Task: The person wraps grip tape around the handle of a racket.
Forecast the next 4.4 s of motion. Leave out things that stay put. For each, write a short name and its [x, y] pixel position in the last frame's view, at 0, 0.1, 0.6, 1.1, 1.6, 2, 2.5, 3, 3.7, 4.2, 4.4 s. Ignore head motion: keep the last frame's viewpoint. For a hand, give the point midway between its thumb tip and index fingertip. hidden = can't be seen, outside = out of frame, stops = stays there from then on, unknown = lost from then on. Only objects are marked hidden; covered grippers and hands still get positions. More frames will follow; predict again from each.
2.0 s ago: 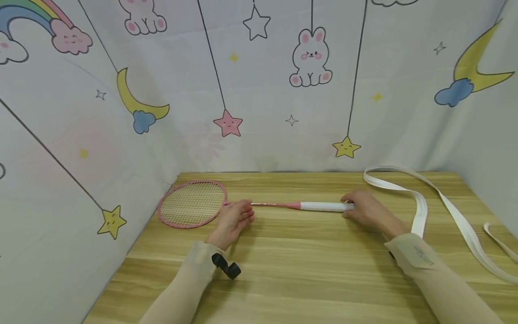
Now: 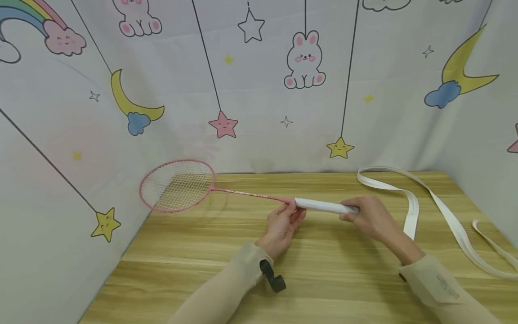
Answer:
pink badminton racket with white handle: [249, 193] [247, 189] [237, 162] [246, 147] [253, 125] [261, 120] [262, 121] [264, 121] [267, 122] stops
left hand: [292, 198] [291, 196] [283, 187] [282, 180] [287, 181] [285, 180] [279, 180] [280, 181] stops
right hand: [333, 210] [333, 211] [321, 217] [312, 223] [305, 232] [305, 233] [365, 222] [406, 219] [376, 210] [350, 208] [339, 210]

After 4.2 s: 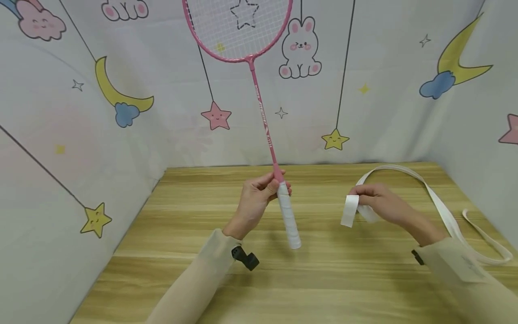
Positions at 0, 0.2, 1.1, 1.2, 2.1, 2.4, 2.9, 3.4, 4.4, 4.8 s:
pink badminton racket with white handle: [263, 114] [265, 115] [277, 120] [277, 120] [278, 126] [272, 128] [280, 130] [292, 128] [283, 124] [287, 119]
left hand: [277, 175] [278, 175] [284, 180] [284, 181] [284, 182] [286, 183] [289, 190] stops
right hand: [345, 200] [334, 202] [299, 209] [297, 208] [286, 199] [288, 198] [289, 200] stops

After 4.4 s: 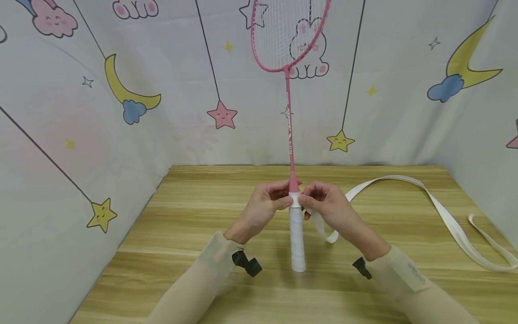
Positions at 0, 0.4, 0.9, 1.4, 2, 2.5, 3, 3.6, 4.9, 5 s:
pink badminton racket with white handle: [290, 124] [293, 119] [298, 123] [303, 117] [300, 112] [293, 117] [302, 113] [302, 114] [303, 110] [310, 110]
right hand: [294, 199] [291, 202] [294, 203] [291, 201] [295, 191] [294, 191] [299, 193] [300, 191] [292, 189] [293, 190]

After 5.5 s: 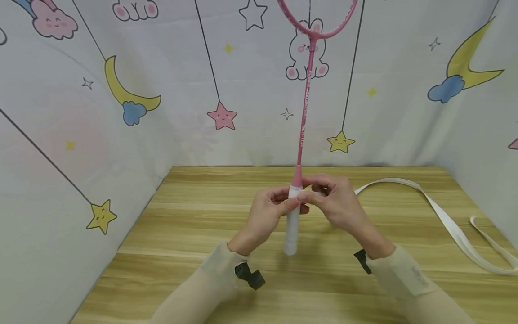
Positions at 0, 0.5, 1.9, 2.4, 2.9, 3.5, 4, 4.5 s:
pink badminton racket with white handle: [305, 106] [292, 108] [298, 118] [284, 124] [283, 124] [281, 119] [279, 117] [285, 116]
right hand: [292, 190] [293, 193] [289, 197] [296, 205] [296, 204] [290, 203] [290, 195] [286, 195]

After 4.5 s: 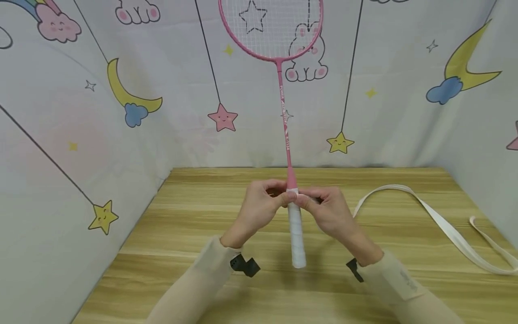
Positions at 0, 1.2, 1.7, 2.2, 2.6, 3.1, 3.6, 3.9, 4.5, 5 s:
pink badminton racket with white handle: [285, 117] [282, 123] [281, 115] [274, 118] [284, 111] [277, 119] [277, 115] [279, 117] [282, 119] [279, 114]
long white grip tape: [427, 209] [427, 208] [423, 207] [416, 215] [417, 215] stops
left hand: [292, 191] [291, 198] [289, 199] [290, 201] [289, 191] [291, 190] stops
right hand: [286, 195] [294, 204] [287, 203] [284, 204] [287, 196] [288, 195] [288, 197] [288, 200] [293, 205] [291, 204]

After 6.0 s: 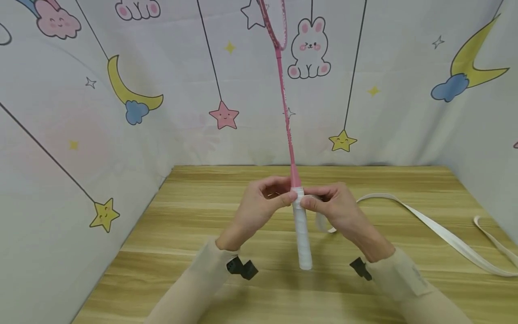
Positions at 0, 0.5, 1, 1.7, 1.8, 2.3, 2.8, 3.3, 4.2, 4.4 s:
pink badminton racket with white handle: [287, 111] [283, 116] [276, 117] [283, 112] [283, 111] [286, 113] [302, 109] [292, 111] [286, 112] [280, 112]

